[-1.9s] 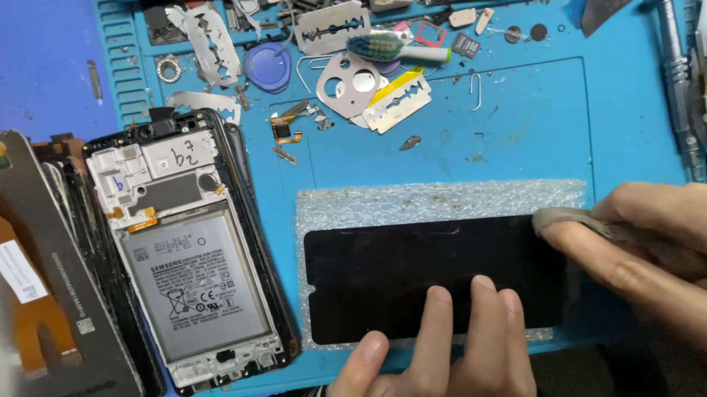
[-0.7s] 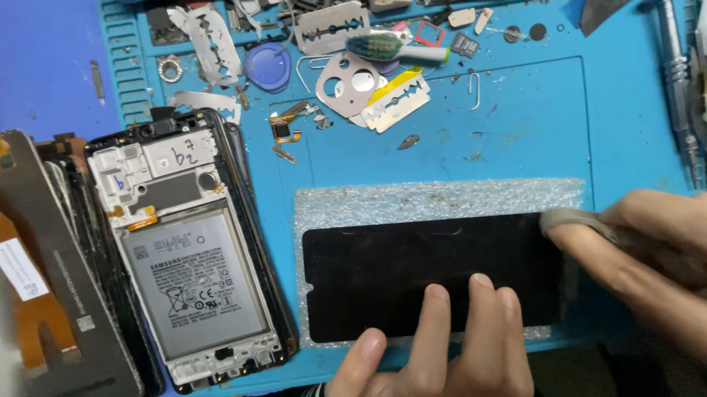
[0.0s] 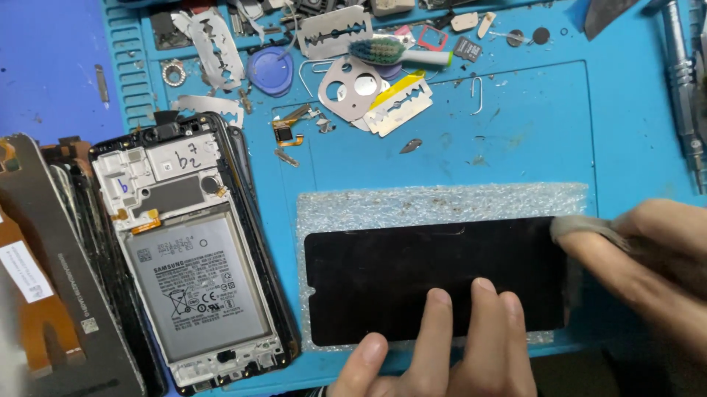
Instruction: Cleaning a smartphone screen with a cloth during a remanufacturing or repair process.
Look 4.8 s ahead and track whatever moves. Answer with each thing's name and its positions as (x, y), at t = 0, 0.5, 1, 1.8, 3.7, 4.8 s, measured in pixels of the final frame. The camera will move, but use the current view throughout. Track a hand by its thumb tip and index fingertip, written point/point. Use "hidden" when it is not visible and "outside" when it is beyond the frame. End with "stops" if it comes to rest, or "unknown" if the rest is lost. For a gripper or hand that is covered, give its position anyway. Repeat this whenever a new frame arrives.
gray cleaning cloth: (597, 228) (595, 225) (595, 228) (594, 226) (555, 165) (560, 149)
right hand: (574, 275)/(563, 265) (581, 272)/(563, 260) (579, 263)/(574, 273) (562, 248)/(579, 283) (541, 192)/(560, 151) (545, 182)/(561, 157)

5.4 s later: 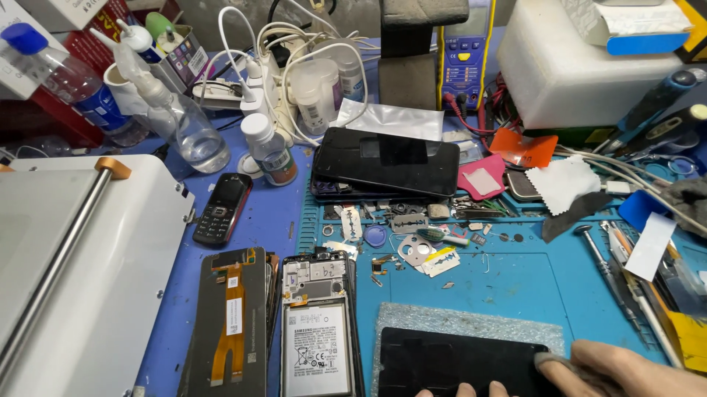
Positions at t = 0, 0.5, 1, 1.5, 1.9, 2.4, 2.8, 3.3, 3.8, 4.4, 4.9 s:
gray cleaning cloth: (563, 365) (564, 386) (609, 378) (611, 380) (612, 387) outside outside outside outside outside outside
black smartphone screen: hidden (464, 384) outside outside outside outside outside outside outside stops
white foam sheet: (470, 354) (470, 354) (486, 386) (506, 393) outside outside outside outside outside stops
right hand: (555, 381)/(565, 396) (551, 395)/outside (585, 387)/outside (586, 384)/outside (588, 394)/outside outside/(600, 396) outside outside outside outside outside

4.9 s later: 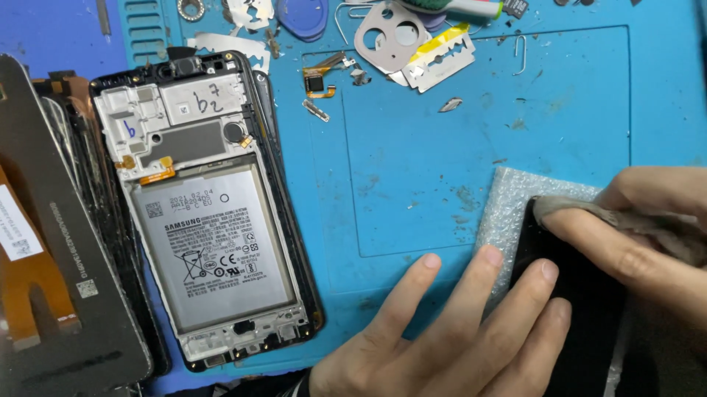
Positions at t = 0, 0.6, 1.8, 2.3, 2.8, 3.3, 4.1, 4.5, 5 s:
gray cleaning cloth: (610, 218) (619, 218) (608, 212) (615, 211) (609, 206) (604, 205) (614, 208) (605, 206) (610, 210)
right hand: (562, 246)/(552, 248) (595, 277)/(553, 233) (587, 280)/(545, 232) (580, 267)/(557, 225) (586, 278)/(542, 226) (577, 278)/(538, 223) (601, 269)/(554, 228) (576, 271)/(541, 226) (571, 267)/(532, 233)

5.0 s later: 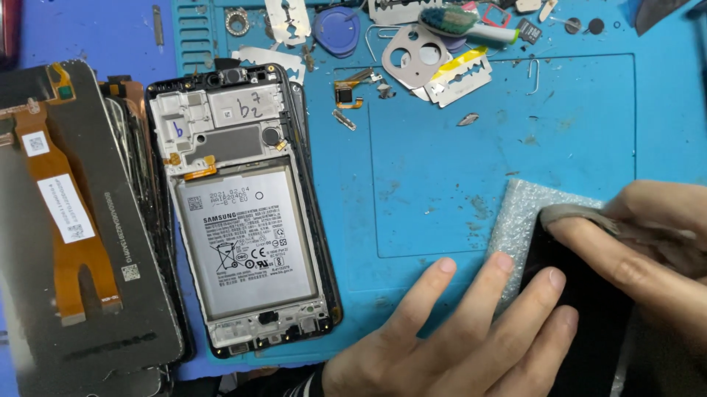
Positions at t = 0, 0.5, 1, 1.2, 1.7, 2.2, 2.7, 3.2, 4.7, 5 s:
gray cleaning cloth: (610, 225) (603, 225) (606, 229) (606, 229) (619, 230) (625, 233) (623, 234) (619, 234) (629, 232) (638, 234)
right hand: (574, 278)/(537, 245) (586, 287)/(544, 246) (586, 307)/(543, 258) (586, 305)/(545, 253) (595, 297)/(563, 249) (602, 298)/(570, 250) (591, 291)/(566, 251) (590, 298)/(560, 250) (608, 294)/(565, 249) (606, 304)/(570, 246)

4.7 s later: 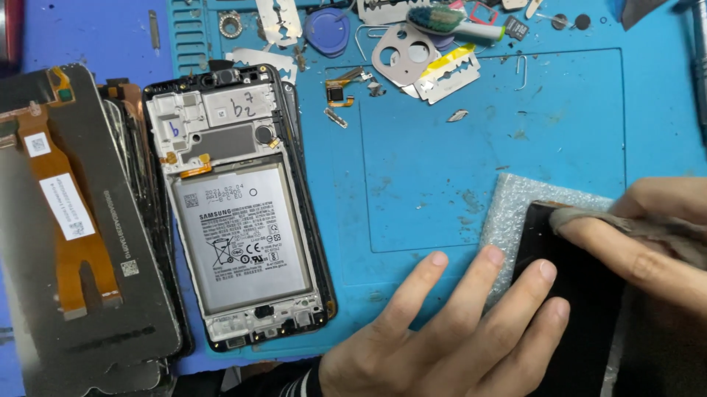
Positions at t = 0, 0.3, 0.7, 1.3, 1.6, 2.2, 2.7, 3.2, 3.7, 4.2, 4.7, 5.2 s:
gray cleaning cloth: (619, 225) (627, 227) (606, 224) (622, 228) (621, 226) (596, 227) (624, 223) (620, 231) (618, 228) (618, 231) (621, 233) (624, 236)
left hand: (531, 312)/(556, 304) (531, 312)/(559, 305) (525, 318)/(557, 305) (530, 312)/(557, 306) (527, 312)/(557, 306) (527, 310)/(548, 290) (528, 315)/(553, 300) (529, 318)/(560, 301) (521, 321)/(554, 305) (522, 315)/(550, 301) (525, 319)/(554, 306) (530, 319)/(557, 307)
right hand: (601, 287)/(557, 243) (598, 297)/(562, 240) (576, 262)/(546, 255) (598, 282)/(565, 239) (599, 283)/(563, 240) (562, 259)/(526, 246) (582, 248)/(587, 261) (582, 272)/(558, 256) (590, 274)/(549, 242) (601, 296)/(557, 241) (609, 307)/(549, 249) (604, 303)/(550, 256)

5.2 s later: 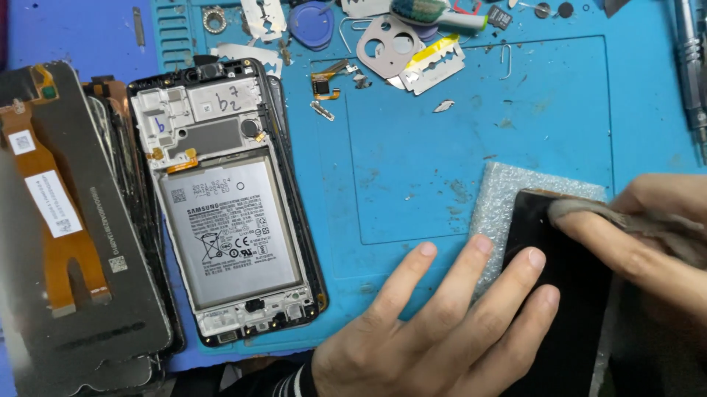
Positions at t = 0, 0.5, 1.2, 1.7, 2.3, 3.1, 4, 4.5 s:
gray cleaning cloth: (616, 218) (617, 212) (600, 211) (617, 211) (612, 214) (627, 223) (622, 219) (625, 224)
right hand: (598, 287)/(543, 241) (594, 277)/(545, 232) (550, 232)/(549, 245) (582, 268)/(562, 229) (576, 265)/(548, 229) (600, 285)/(560, 245) (597, 272)/(557, 230) (594, 289)/(564, 231)

